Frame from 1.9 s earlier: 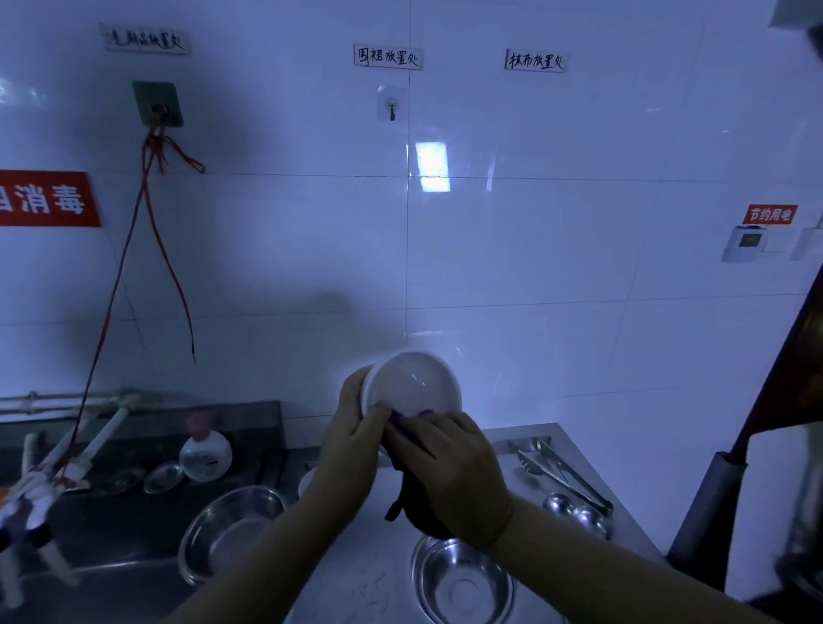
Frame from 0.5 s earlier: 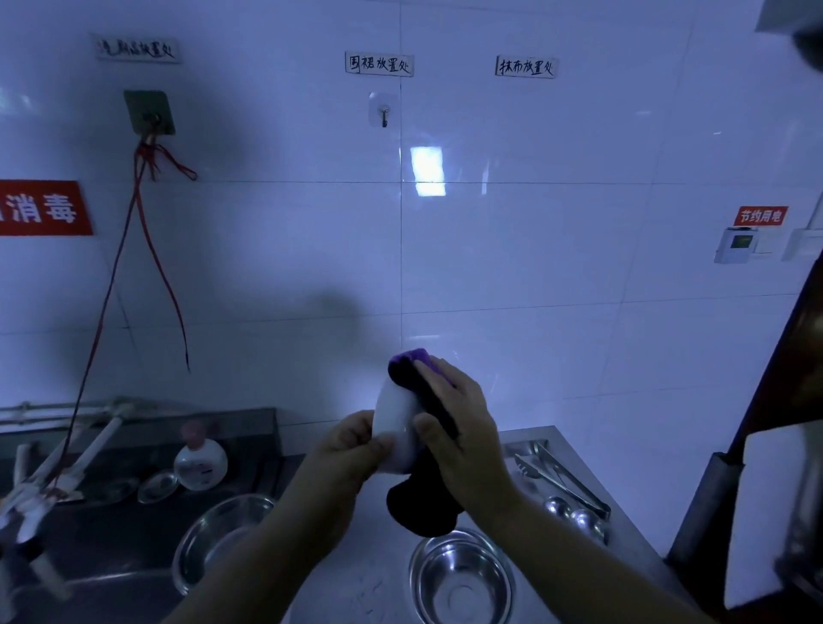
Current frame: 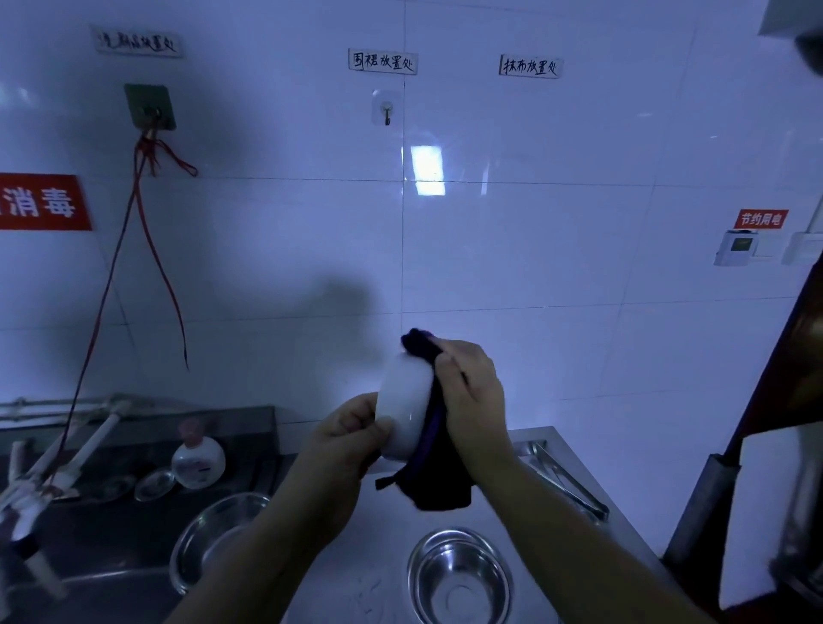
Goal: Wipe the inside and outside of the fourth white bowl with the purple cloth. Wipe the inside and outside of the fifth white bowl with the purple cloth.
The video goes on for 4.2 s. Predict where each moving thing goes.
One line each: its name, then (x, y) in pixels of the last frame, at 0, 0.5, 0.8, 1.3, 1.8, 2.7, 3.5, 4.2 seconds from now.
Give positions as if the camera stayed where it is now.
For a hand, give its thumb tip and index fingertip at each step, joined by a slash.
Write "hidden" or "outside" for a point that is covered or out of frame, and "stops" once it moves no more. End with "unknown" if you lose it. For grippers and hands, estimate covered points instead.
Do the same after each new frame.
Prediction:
purple cloth: (435, 457) (428, 471) (446, 445) (426, 449) (428, 457) (402, 541) outside (412, 611)
white bowl: (404, 407) (382, 386) (394, 401) (389, 400) (393, 402) (337, 498) outside outside
left hand: (388, 422)/(407, 401) (354, 396)/(377, 374) (362, 404)/(385, 388) (373, 401)/(391, 381) (364, 403)/(378, 394) (328, 493)/(351, 480) outside outside/(308, 613)
right hand: (443, 352)/(412, 337) (429, 413)/(411, 380) (441, 410)/(426, 368) (428, 384)/(412, 351) (449, 398)/(429, 366) (384, 438)/(358, 432) (403, 560)/(359, 548) (427, 544)/(402, 541)

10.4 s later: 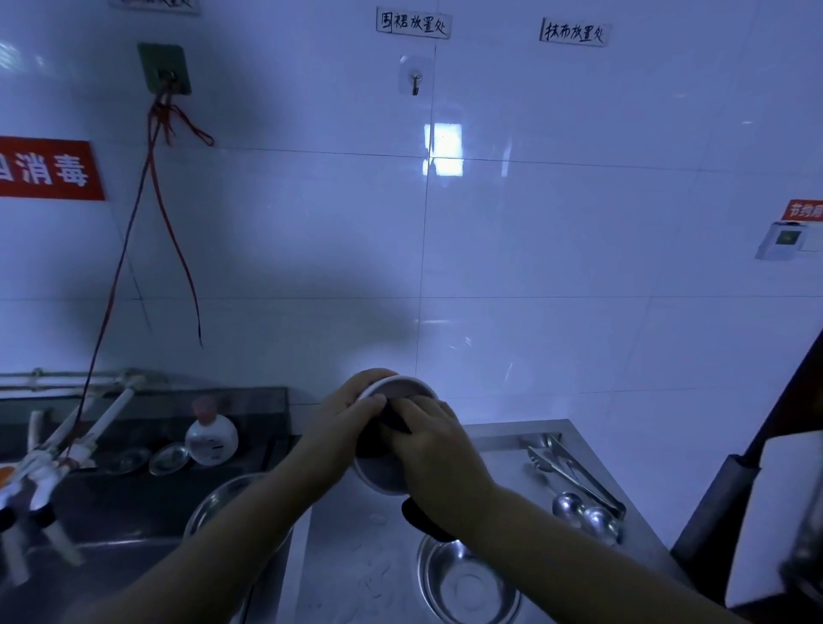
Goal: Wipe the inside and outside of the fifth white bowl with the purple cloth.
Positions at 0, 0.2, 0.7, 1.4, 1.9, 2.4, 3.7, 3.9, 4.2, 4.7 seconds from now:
purple cloth: (382, 440) (382, 464) (395, 454) (389, 480) (472, 531) (434, 459) (441, 453) (427, 457) (453, 436) (404, 393)
white bowl: (395, 431) (392, 430) (390, 483) (395, 441) (395, 445) (405, 427) (383, 389) (384, 391) (385, 390) (379, 394)
left hand: (385, 399)/(410, 381) (378, 402)/(395, 380) (395, 431)/(417, 428) (380, 421)/(408, 399) (377, 463)/(392, 447) (397, 432)/(412, 414) (351, 394)/(372, 376) (355, 391)/(375, 374) (353, 395)/(373, 374) (369, 394)/(386, 382)
right hand: (381, 445)/(372, 422) (389, 472)/(365, 464) (409, 461)/(393, 467) (400, 480)/(386, 472) (423, 492)/(402, 452) (430, 395)/(413, 359) (426, 387)/(419, 362) (405, 399)/(410, 364) (433, 385)/(433, 364) (383, 422)/(388, 369)

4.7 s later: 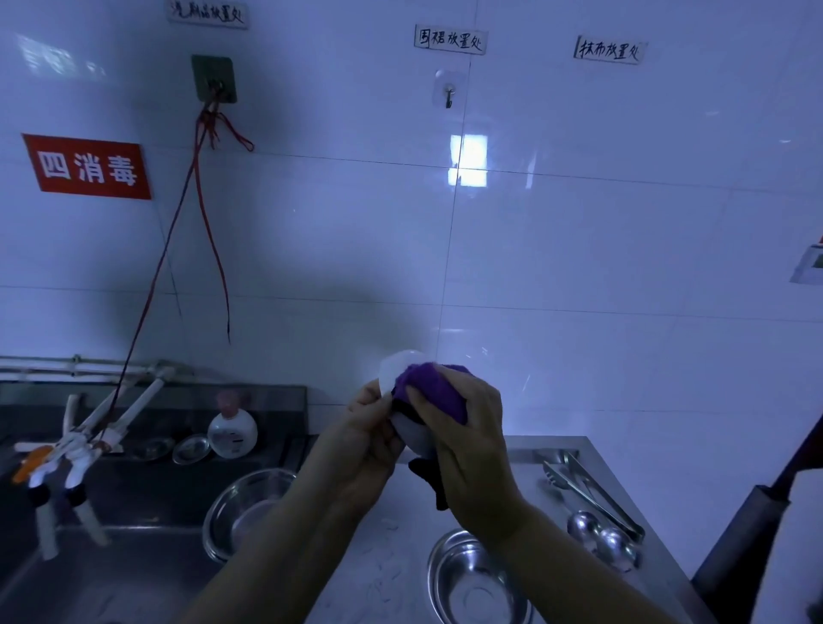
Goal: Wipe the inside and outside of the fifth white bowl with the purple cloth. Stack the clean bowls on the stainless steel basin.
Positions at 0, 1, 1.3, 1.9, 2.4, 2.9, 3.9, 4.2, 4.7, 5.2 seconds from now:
purple cloth: (431, 396) (451, 469) (485, 469) (473, 465) (460, 524) (428, 496) (432, 472) (449, 526) outside outside
white bowl: (406, 396) (430, 394) (441, 412) (425, 408) (397, 423) (430, 418) (385, 497) (314, 589) outside outside
right hand: (408, 424)/(417, 372) (493, 402)/(482, 366) (492, 373)/(468, 353) (471, 365)/(444, 345) (400, 453)/(404, 421) (398, 478)/(405, 457) (439, 475)/(417, 480) (438, 489)/(424, 486) (448, 614)/(437, 580) outside

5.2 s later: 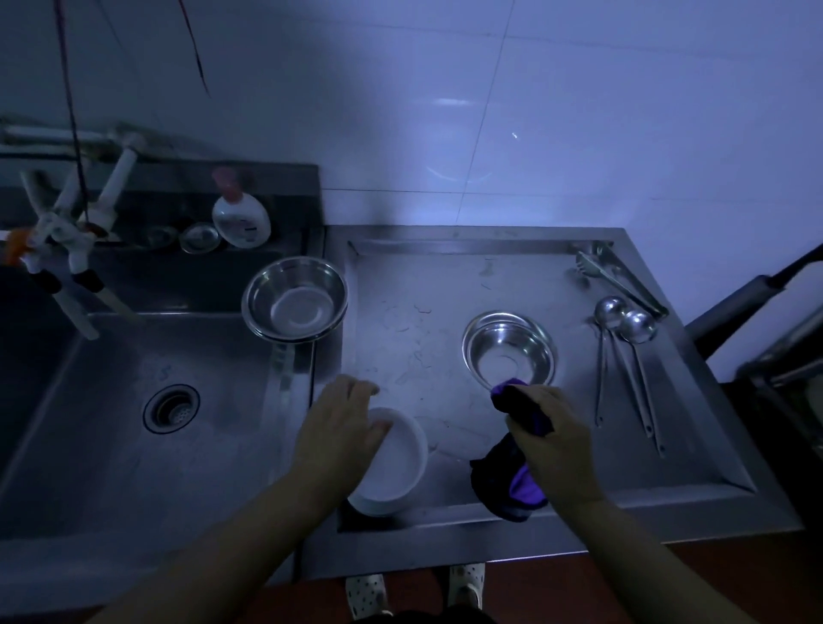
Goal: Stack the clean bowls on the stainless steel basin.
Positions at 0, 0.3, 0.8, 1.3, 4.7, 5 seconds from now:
purple cloth: (509, 463) (488, 439) (506, 407) (533, 468) (422, 352) (422, 352)
white bowl: (390, 457) (390, 457) (390, 457) (390, 457) hidden (283, 260)
stack of white bowls: (379, 508) (379, 508) (379, 508) (379, 508) hidden (305, 331)
left hand: (390, 416)/(376, 390) (516, 400)/(502, 389) (493, 383)/(519, 375) (490, 430)/(482, 432) unknown
right hand: (509, 422)/(509, 390) (484, 413)/(492, 375) (534, 417)/(546, 400) (531, 418)/(531, 413) unknown

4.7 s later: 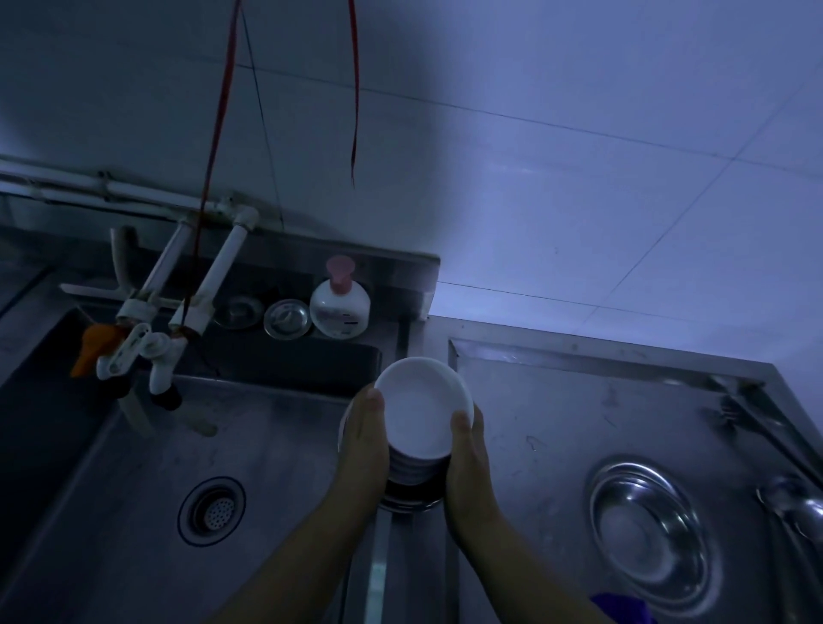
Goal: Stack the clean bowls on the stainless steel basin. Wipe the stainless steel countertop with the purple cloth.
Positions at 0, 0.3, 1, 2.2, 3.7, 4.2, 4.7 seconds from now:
purple cloth: (622, 609) (622, 609) (622, 609) outside outside (471, 564) outside

